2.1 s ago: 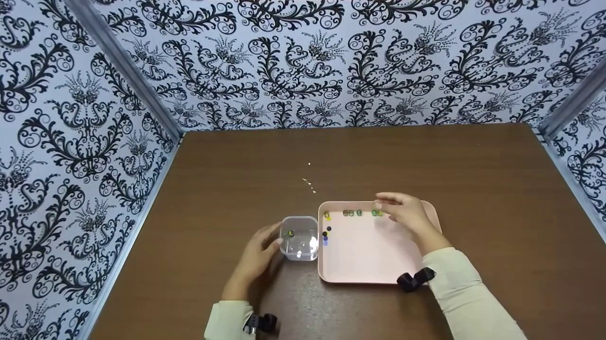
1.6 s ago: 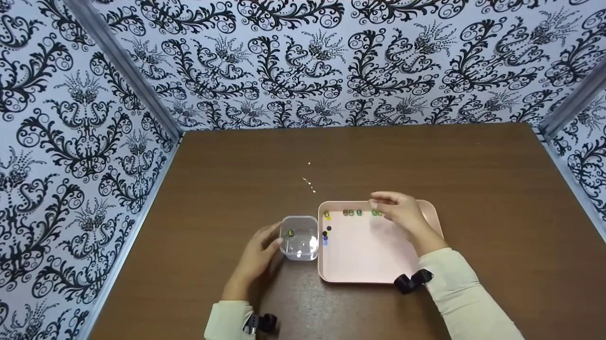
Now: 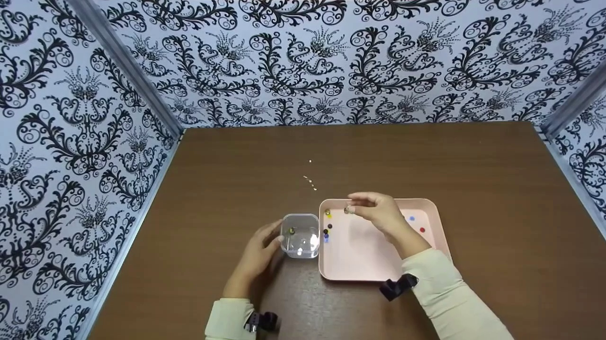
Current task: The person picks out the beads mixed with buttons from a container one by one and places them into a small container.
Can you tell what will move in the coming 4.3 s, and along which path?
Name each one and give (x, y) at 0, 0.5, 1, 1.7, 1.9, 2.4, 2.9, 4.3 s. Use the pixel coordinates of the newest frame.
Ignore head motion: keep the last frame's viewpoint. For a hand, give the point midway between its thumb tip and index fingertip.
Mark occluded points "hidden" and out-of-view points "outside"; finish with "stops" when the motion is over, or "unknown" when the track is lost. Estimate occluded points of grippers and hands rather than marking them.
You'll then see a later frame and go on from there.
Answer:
clear glass bead: (349, 208) (341, 210) (333, 214) (322, 221) (319, 222) (314, 226) (308, 230) (302, 237)
right hand: (351, 206) (342, 210) (333, 214) (323, 221) (319, 222) (313, 225) (307, 229) (300, 237)

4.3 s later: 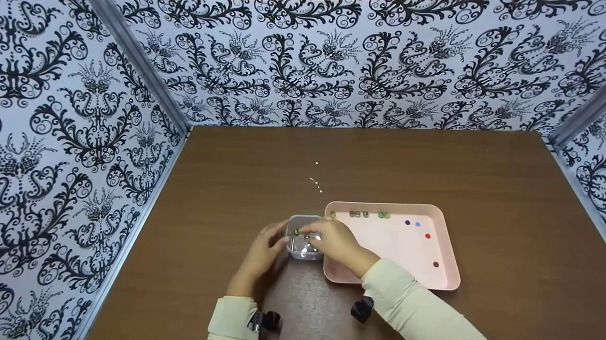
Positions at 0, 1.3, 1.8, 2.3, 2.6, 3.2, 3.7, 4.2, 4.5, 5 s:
right hand: (306, 239) (308, 232) (313, 229) (321, 224) (327, 221) (336, 216) (347, 209) (354, 204) (358, 202) (366, 198)

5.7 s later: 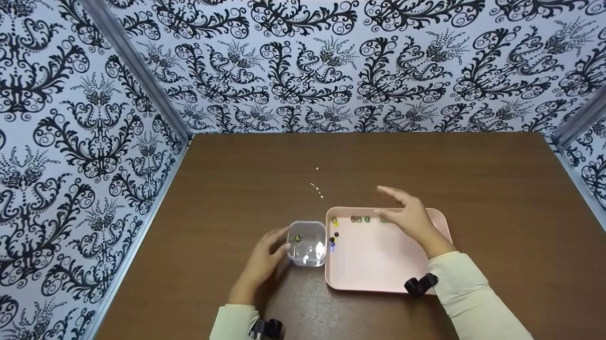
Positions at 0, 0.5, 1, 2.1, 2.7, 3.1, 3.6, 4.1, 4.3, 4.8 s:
right hand: (378, 201) (383, 202) (388, 204) (390, 213) (390, 216) (391, 219) (391, 222) stops

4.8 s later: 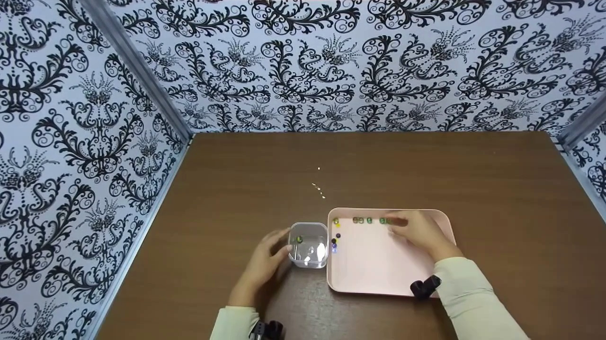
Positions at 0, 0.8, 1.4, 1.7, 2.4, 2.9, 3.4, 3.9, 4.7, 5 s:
yellow-green glass bead: (388, 222) (389, 224) (389, 227) (389, 228) (389, 225) (391, 222) (391, 218) (392, 215) stops
right hand: (389, 226) (389, 226) (389, 228) (389, 228) (388, 225) (392, 222) (392, 217) (393, 214) (395, 209) (392, 208)

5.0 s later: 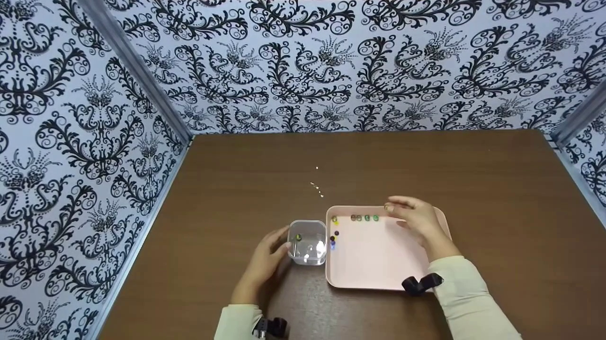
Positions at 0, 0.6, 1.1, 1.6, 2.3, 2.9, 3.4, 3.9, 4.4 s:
yellow-green glass bead: (389, 208) (384, 207) (378, 208) (369, 210) (354, 215) (341, 217) (333, 218) (327, 222) (319, 225)
right hand: (389, 205) (385, 205) (379, 205) (371, 208) (355, 213) (344, 214) (334, 217) (327, 221) (319, 225)

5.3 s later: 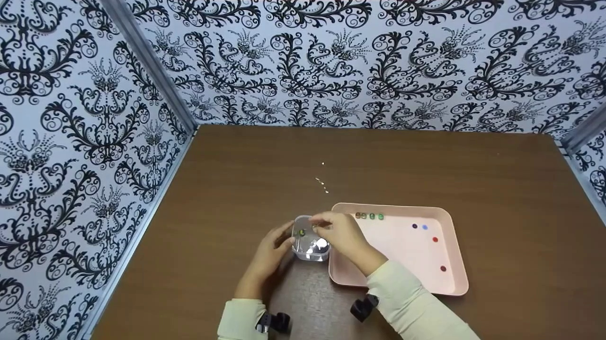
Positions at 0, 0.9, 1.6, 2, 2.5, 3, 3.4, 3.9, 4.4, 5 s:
yellow-green glass bead: (315, 229) (311, 234) (308, 240) (305, 239) stops
right hand: (314, 228) (310, 235) (307, 236) (307, 234) (310, 231) (318, 228) (322, 227) (328, 227) (338, 223) (346, 217)

